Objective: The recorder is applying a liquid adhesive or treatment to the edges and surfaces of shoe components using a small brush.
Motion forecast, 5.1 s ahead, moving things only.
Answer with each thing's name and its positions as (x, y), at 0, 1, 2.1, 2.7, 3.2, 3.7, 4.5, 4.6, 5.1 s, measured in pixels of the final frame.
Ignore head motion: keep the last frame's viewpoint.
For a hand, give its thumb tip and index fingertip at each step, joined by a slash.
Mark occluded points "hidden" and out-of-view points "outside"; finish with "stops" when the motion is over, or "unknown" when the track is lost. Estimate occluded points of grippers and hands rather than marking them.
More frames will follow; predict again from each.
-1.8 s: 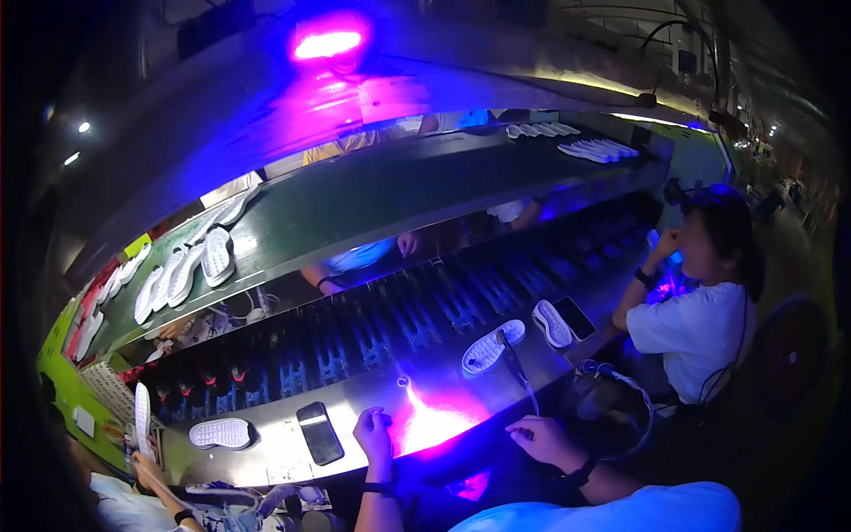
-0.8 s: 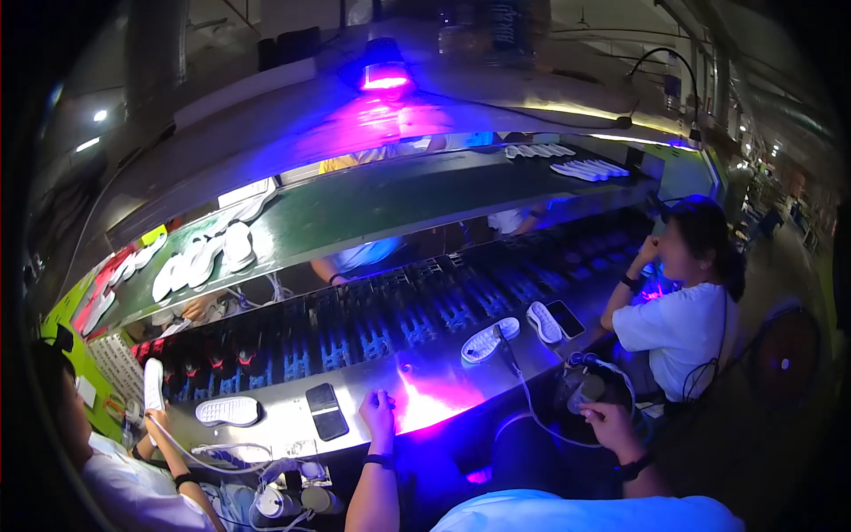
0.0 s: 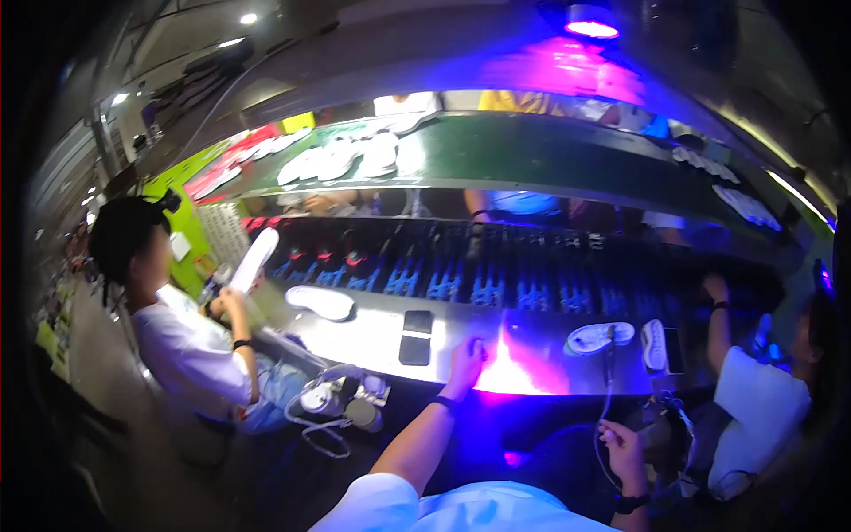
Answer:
left hand: (482, 342)/(484, 344) (470, 345)/(473, 345) (524, 351)/(523, 353) (546, 353)/(542, 355) (525, 349)/(527, 361) (539, 356)/(533, 357) (545, 356)/(537, 355) (548, 357)/(539, 357) (559, 356)/(553, 357)
right hand: (605, 435)/(603, 424) (675, 463)/(676, 465) (538, 354)/(538, 348) (543, 356)/(542, 347) (552, 358)/(549, 352) (544, 357)/(542, 353) (548, 352)/(546, 346) (549, 354)/(547, 349) (563, 357)/(561, 351)

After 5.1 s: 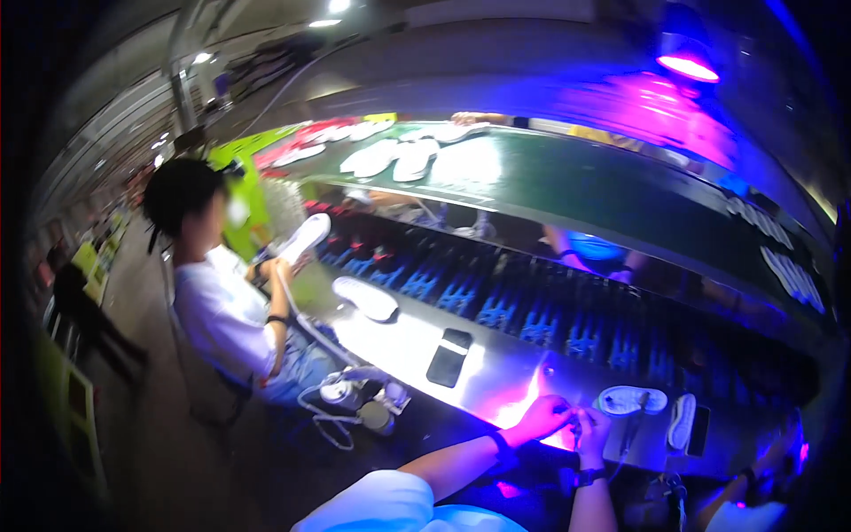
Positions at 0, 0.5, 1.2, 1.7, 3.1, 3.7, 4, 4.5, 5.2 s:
left hand: (574, 412)/(568, 411) (581, 410)/(576, 405) (587, 411)/(581, 406) (588, 414)/(582, 410) (566, 416)/(561, 415) (563, 414)/(559, 416) (560, 410)/(556, 413) (555, 404)/(550, 409) (564, 414)/(560, 413)
right hand: (578, 413)/(578, 406) (584, 409)/(581, 398) (588, 410)/(586, 400) (598, 410)/(595, 402) (573, 414)/(573, 410) stops

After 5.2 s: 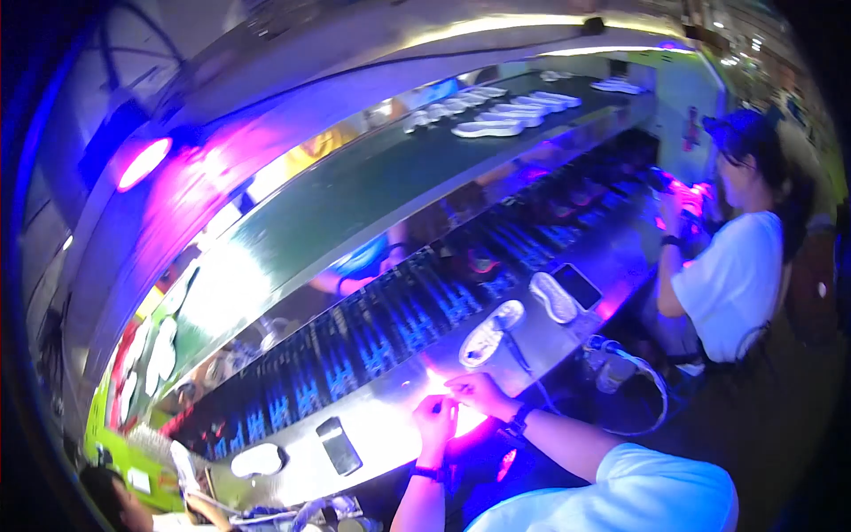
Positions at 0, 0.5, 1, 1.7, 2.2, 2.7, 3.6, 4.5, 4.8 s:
right hand: (452, 393)/(449, 389) (459, 390)/(453, 385) (463, 389)/(458, 387) (462, 387)/(457, 374) (465, 387)/(460, 385) stops

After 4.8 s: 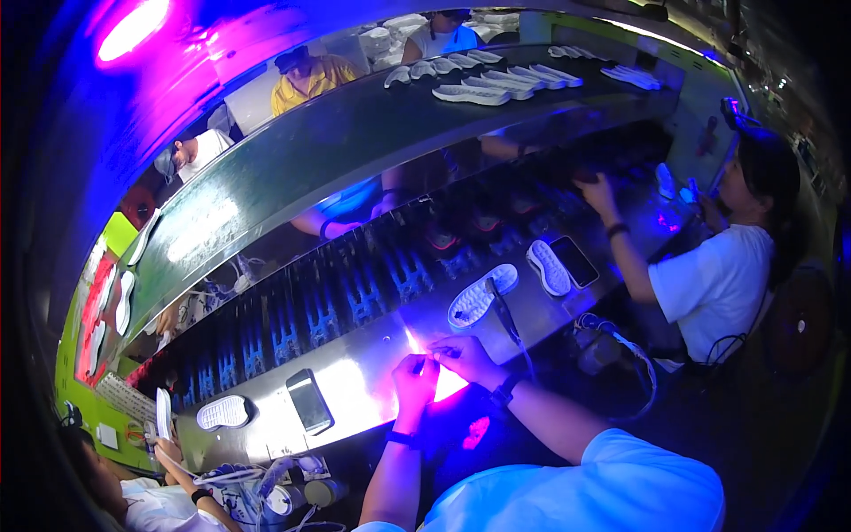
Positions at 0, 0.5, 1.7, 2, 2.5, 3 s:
dark glue brush pen with hose: (504, 313) (504, 313) (511, 305) (508, 279) (523, 308) (510, 310)
left hand: (431, 357)/(429, 359) (430, 357)/(430, 360) (434, 346)/(433, 350) (435, 344)/(437, 350) (442, 340)/(443, 345) (448, 345)/(447, 347)
right hand: (434, 355)/(430, 348) (435, 358)/(430, 349) (506, 310)/(503, 304) (510, 298)/(505, 289) (527, 332)/(525, 320) (511, 330)/(507, 313)

